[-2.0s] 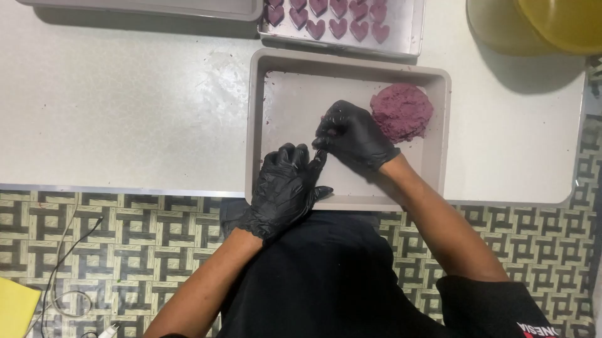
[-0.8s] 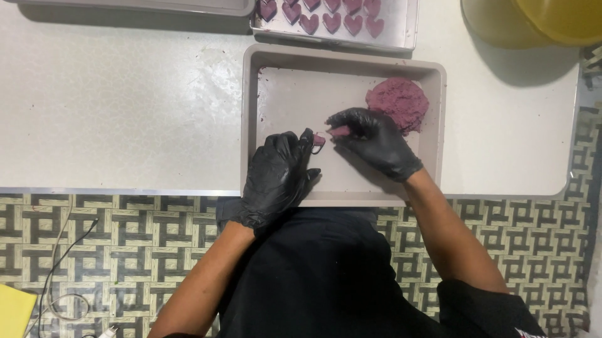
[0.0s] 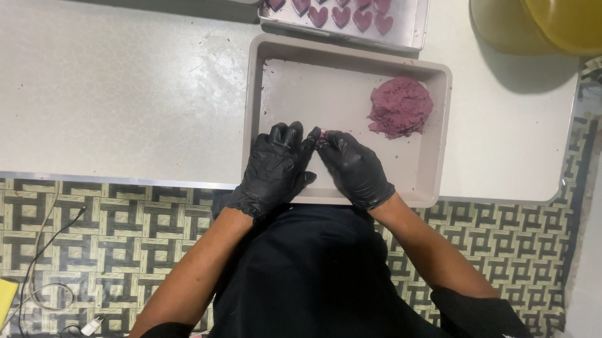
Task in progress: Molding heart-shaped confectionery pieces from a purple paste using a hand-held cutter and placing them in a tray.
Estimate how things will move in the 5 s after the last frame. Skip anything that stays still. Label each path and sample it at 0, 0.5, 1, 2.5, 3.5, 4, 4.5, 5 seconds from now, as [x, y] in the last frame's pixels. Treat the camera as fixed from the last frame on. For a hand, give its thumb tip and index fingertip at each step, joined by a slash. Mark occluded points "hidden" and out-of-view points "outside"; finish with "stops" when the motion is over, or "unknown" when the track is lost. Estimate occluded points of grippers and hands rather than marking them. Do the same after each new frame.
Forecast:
left hand: [313, 174]/[322, 134] [320, 180]/[321, 137] [323, 181]/[318, 143] [316, 164]/[310, 136] [336, 187]/[325, 143] [309, 151]/[316, 135] [315, 166]/[326, 130] [312, 167]/[328, 131]
right hand: [323, 150]/[319, 141] [325, 149]/[326, 139] [330, 147]/[326, 143] [335, 127]/[333, 120] [326, 139]/[327, 131] [322, 150]/[329, 136] [342, 147]/[341, 150] [339, 161]/[343, 153]

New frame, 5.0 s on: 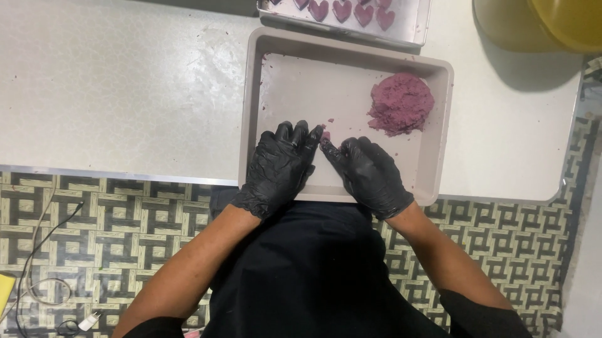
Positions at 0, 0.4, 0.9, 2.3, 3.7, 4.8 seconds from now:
left hand: [310, 163]/[326, 127] [311, 168]/[321, 127] [319, 176]/[309, 135] [326, 166]/[307, 139] [328, 162]/[318, 148] [324, 155]/[310, 145]
right hand: [337, 158]/[341, 149] [342, 148]/[327, 134] [338, 148]/[319, 136] [315, 125]/[320, 113] [352, 134]/[357, 132] [328, 136]/[322, 131]

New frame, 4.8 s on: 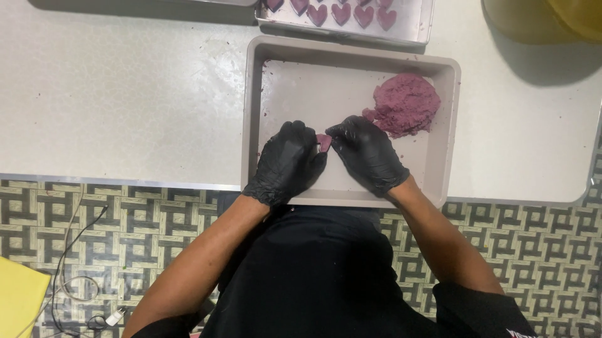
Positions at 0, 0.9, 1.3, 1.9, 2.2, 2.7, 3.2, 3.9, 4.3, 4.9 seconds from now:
heart-shaped metal cutter: [322, 144] [323, 143] [323, 142] [323, 142] [322, 140] [314, 121] [313, 120] [299, 110] stops
left hand: [325, 160]/[311, 150] [319, 152]/[311, 144] [318, 152]/[312, 146] [318, 155]/[312, 145] [323, 149]/[313, 137] [318, 133]/[311, 112] [317, 129]/[308, 108] [301, 117]/[289, 100] [304, 118]/[292, 102] [306, 120]/[293, 105]
right hand: [328, 141]/[322, 136] [328, 143]/[326, 140] [331, 139]/[329, 140] [324, 142]/[322, 139] [335, 141]/[332, 136] [426, 99]/[418, 81] [424, 96]/[431, 80] [403, 110]/[400, 91] [319, 143]/[312, 132] [318, 152]/[317, 146]

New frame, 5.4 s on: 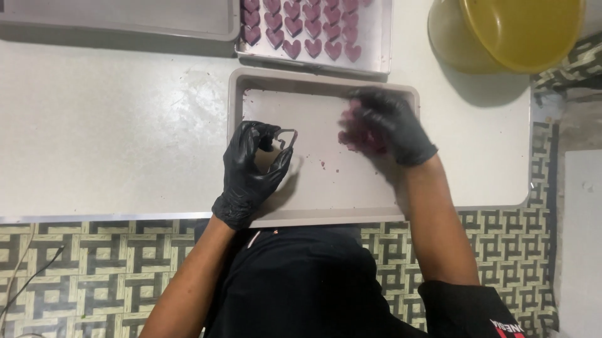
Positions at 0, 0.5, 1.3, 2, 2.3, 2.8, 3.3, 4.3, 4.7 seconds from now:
heart-shaped metal cutter: [286, 139] [284, 138] [287, 134] [291, 138] [303, 154] [303, 159] [305, 162] stops
purple paste heart: [354, 106] [372, 3] [366, 17] stops
left hand: [289, 146]/[278, 132] [285, 144]/[275, 132] [288, 142]/[277, 126] [294, 145]/[283, 130] [303, 162]/[295, 142] [299, 171]/[293, 157] [299, 177]/[295, 163] stops
right hand: [348, 109]/[337, 99] [375, 8]/[372, 2] [391, 6]/outside [350, 145]/[356, 146] [340, 145]/[345, 143] [359, 150]/[356, 140] [358, 158]/[356, 148] [308, 161]/[307, 147] [305, 165]/[302, 156]

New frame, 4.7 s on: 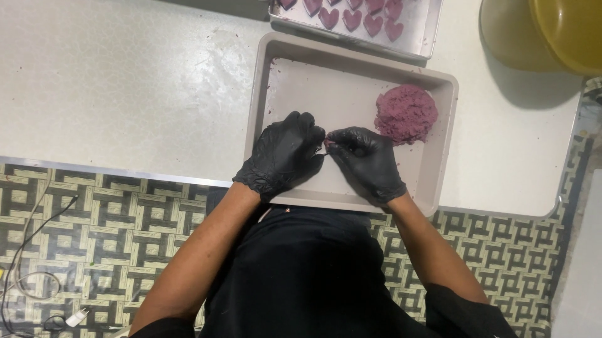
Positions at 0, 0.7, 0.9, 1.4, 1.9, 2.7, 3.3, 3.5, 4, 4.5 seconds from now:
left hand: [318, 157]/[317, 144] [319, 158]/[318, 144] [317, 159]/[315, 145] [316, 156]/[317, 144] [331, 188]/[320, 148] [341, 187]/[321, 141] [335, 185]/[314, 142] [337, 184]/[316, 139] [342, 189]/[326, 142] [337, 186]/[318, 142]
right hand: [326, 148]/[324, 137] [339, 140]/[334, 131] [338, 142]/[333, 131] [330, 144]/[325, 135] [335, 138]/[329, 129] [322, 143]/[320, 138] [339, 149]/[327, 133] [344, 149]/[335, 123] [334, 144]/[320, 125] [334, 149]/[336, 119]

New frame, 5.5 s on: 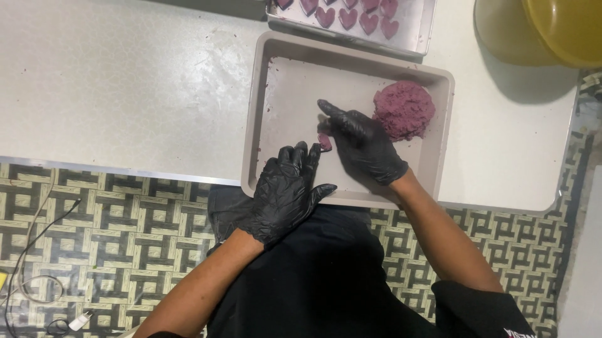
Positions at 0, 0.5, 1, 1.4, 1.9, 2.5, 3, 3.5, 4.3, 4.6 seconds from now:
left hand: [335, 185]/[321, 144] [334, 186]/[320, 145] [332, 186]/[320, 144] [332, 184]/[320, 144] [332, 184]/[321, 143] [333, 182]/[321, 143] [327, 187]/[322, 141] [325, 159]/[325, 141] [322, 155]/[323, 136] [320, 154]/[319, 141]
right hand: [324, 130]/[314, 107] [328, 142]/[319, 121] [319, 143]/[316, 133] [323, 142]/[316, 134] [328, 140]/[322, 128] [329, 142]/[321, 133] [414, 108]/[420, 96] [398, 113]/[396, 105] [342, 152]/[342, 137] [333, 147]/[322, 140]

